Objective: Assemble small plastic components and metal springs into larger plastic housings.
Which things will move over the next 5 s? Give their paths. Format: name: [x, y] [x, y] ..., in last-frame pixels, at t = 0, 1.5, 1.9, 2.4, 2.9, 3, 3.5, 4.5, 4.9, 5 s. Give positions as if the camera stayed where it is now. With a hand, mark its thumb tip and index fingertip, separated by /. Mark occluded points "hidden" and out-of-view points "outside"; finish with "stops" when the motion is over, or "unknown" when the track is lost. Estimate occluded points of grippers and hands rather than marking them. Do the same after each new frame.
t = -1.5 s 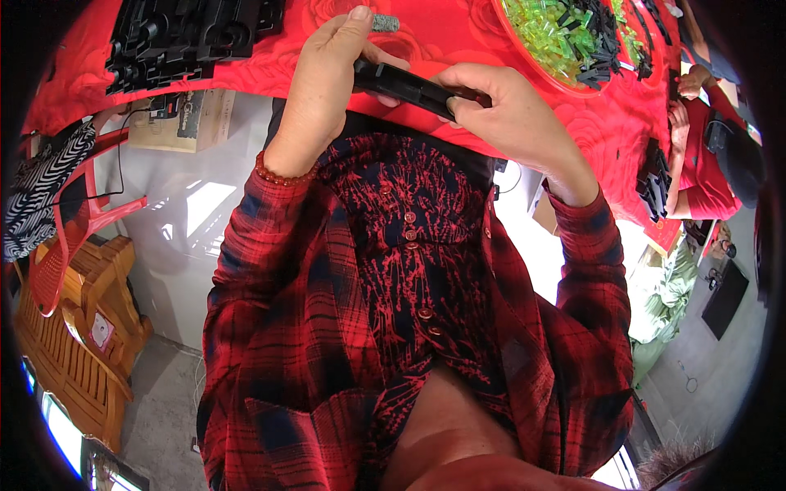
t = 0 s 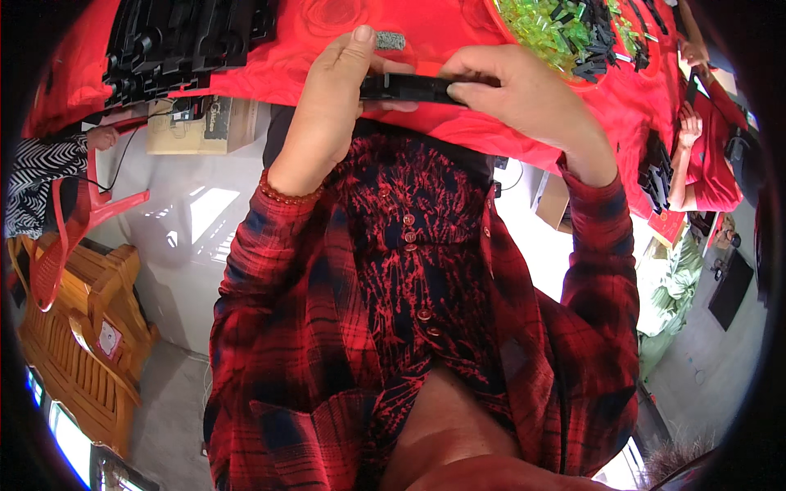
long black plastic housing: [411, 88] outside [386, 2] [372, 17] [380, 12] [374, 9] [382, 30] [395, 53] stops
left hand: [359, 28]/[393, 56] outside outside outside [382, 11]/[389, 3] [382, 14]/[385, 7] [389, 47]/[368, 29] [404, 58]/[397, 61] stops
right hand: [452, 91]/[444, 83] outside [501, 19]/[468, 14] [446, 58]/[434, 43] [401, 89]/[402, 55] [404, 78]/[404, 54] [421, 21]/[407, 1] [450, 47]/[419, 38] [438, 48]/[417, 43] [439, 48]/[416, 43]

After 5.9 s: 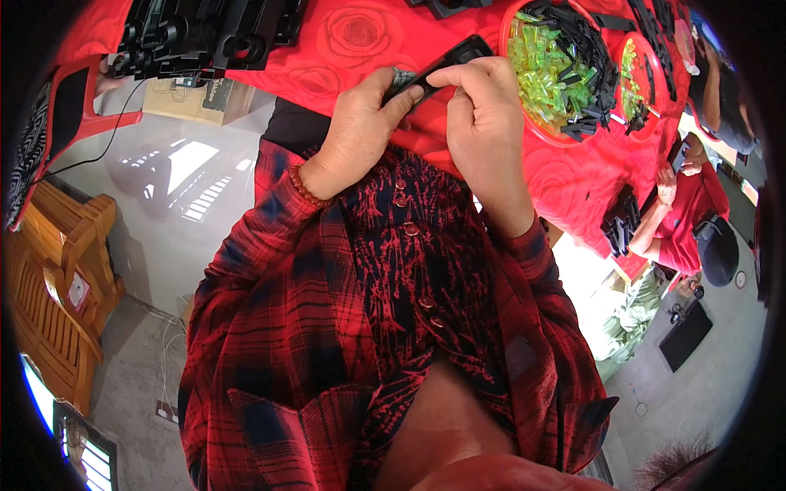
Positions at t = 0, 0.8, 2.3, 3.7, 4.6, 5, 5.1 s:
long black plastic housing: [415, 91] [418, 100] [414, 106] [416, 124] [415, 114] [408, 109] [409, 106]
left hand: [419, 91]/[404, 96] [420, 102]/[423, 95] [416, 108]/[426, 101] [421, 119]/[418, 123] [418, 120]/[415, 119] [402, 91]/[428, 94] [399, 87]/[427, 90]
right hand: [459, 99]/[438, 80] [480, 81]/[487, 28] [484, 53]/[462, 31] [469, 84]/[468, 60] [471, 75]/[468, 53] [489, 52]/[479, 41] [490, 51]/[481, 38]

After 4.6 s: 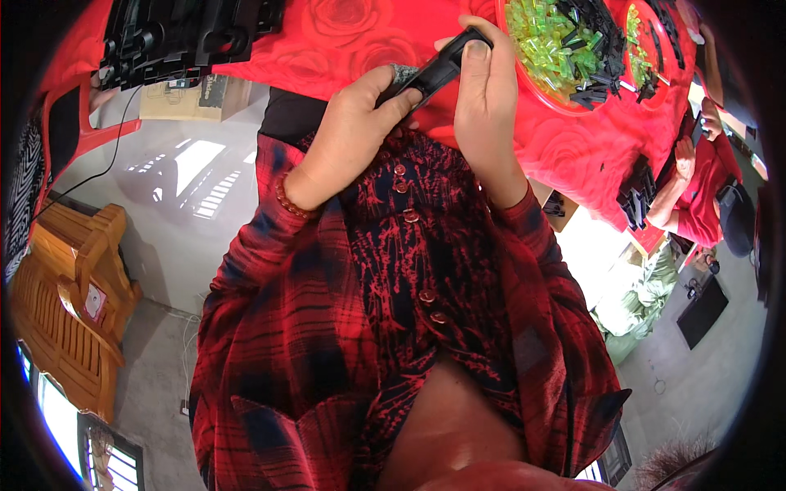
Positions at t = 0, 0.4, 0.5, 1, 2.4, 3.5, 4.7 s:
long black plastic housing: [415, 90] [407, 84] [408, 82] [407, 82] [402, 83] [400, 93] [388, 84]
left hand: [419, 95]/[416, 95] [398, 67]/[427, 68] [394, 63]/[426, 64] [393, 63]/[424, 72] [408, 94]/[394, 85] [405, 96]/[387, 96] [392, 91]/[393, 86]
right hand: [469, 44]/[465, 22] [487, 20]/[475, 9] [487, 18]/[477, 6] [476, 35]/[488, 23] [421, 90]/[427, 82] [472, 61]/[510, 32] [439, 57]/[443, 45]

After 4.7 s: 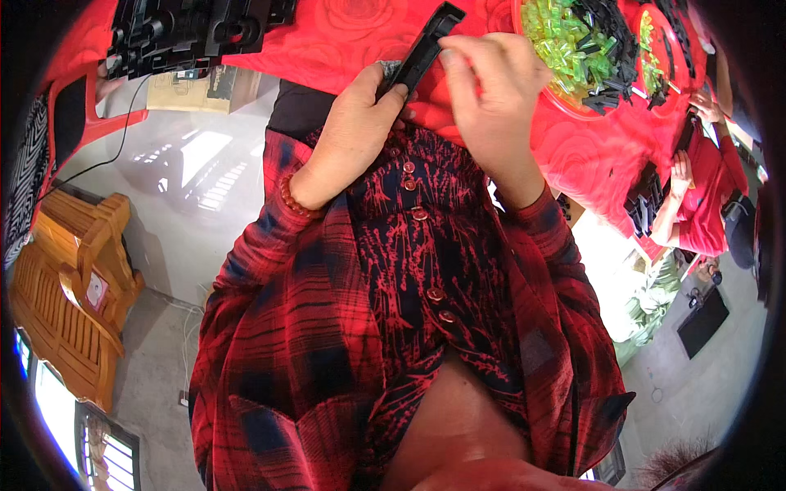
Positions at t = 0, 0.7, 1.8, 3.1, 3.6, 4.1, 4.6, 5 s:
long black plastic housing: [402, 81] [409, 87] [403, 81] [404, 83] [412, 91] [416, 96] [406, 84] [403, 80]
left hand: [406, 87]/[406, 83] [385, 93]/[417, 76] [410, 90]/[396, 86] [412, 85]/[391, 89] [419, 95]/[402, 103] [422, 102]/[420, 107] [409, 90]/[405, 85] [404, 91]/[404, 80]
right hand: [455, 56]/[460, 44] [426, 70]/[430, 72] [424, 88]/[430, 82] [455, 78]/[461, 60] [464, 44]/[465, 26] [474, 41]/[470, 32] [451, 59]/[459, 51] [422, 82]/[427, 78]

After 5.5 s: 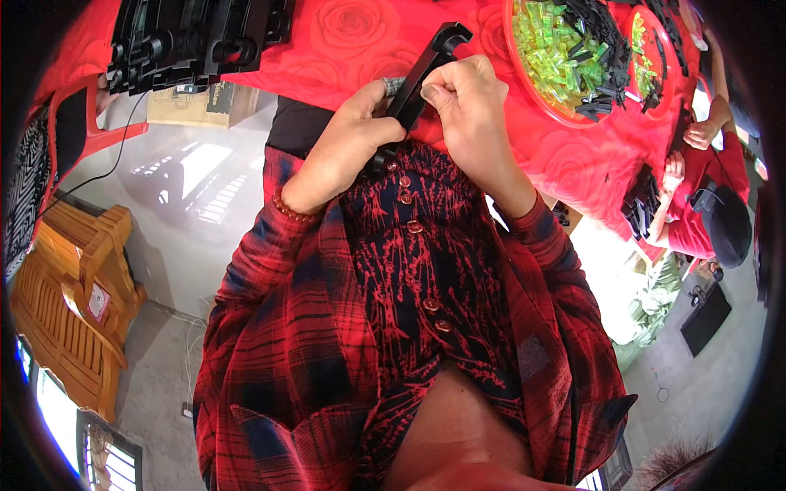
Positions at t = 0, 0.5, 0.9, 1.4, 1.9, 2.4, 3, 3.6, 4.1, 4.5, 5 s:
long black plastic housing: [409, 98] [404, 107] [406, 106] [402, 90] [410, 93] [413, 95] [413, 94] [424, 71] [425, 61] [400, 41] [406, 52]
left hand: [402, 126]/[415, 100] [388, 88]/[418, 97] [400, 88]/[420, 95] [407, 102]/[395, 92] [416, 104]/[401, 93] [417, 97]/[410, 95] [414, 101]/[405, 100] [416, 83]/[419, 76] [387, 45]/[427, 51] [375, 37]/[406, 32] [411, 56]/[414, 44]
right hand: [424, 90]/[429, 87] [417, 96]/[421, 94] [424, 86]/[424, 85] [421, 97]/[427, 90] [428, 102]/[430, 90] [456, 69]/[487, 46] [437, 65]/[459, 42] [445, 30]/[456, 6] [465, 18]/outside [397, 122]/[435, 73] [483, 107]/[486, 85]

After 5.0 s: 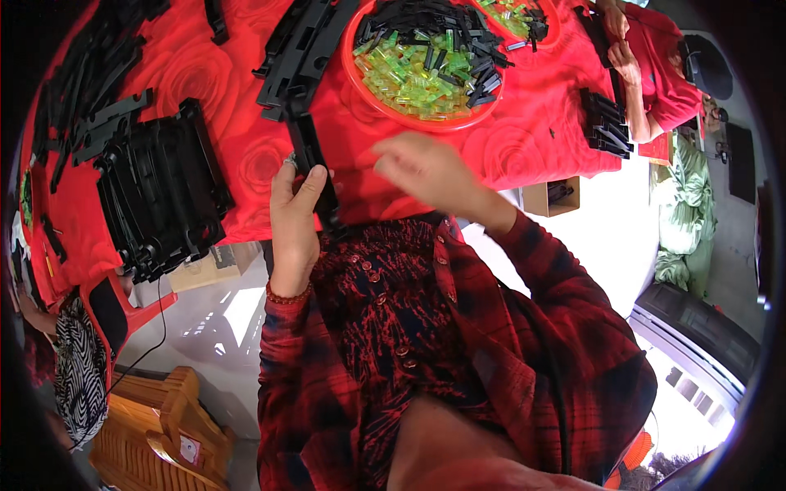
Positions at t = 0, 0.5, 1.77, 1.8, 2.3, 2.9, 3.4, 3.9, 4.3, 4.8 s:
long black plastic housing: [312, 166] [336, 156] [323, 159] [323, 158] [318, 171] [319, 171] [321, 163] stops
small translucent green plastic piece: hidden hidden [455, 63] [455, 63] [453, 58] [340, 138] [332, 146] stops
left hand: [316, 168]/[315, 155] [336, 166]/[328, 147] [321, 168]/[307, 155] [320, 169]/[305, 155] [301, 198]/[283, 185] [330, 189]/[300, 171] [321, 164]/[300, 167] stops
right hand: [385, 170]/[380, 149] [449, 77]/[445, 67] [444, 89]/[450, 81] [443, 89]/[449, 81] [446, 82]/[448, 73] [349, 135]/[347, 127] [337, 140]/[333, 132] [336, 142]/[333, 134] stops

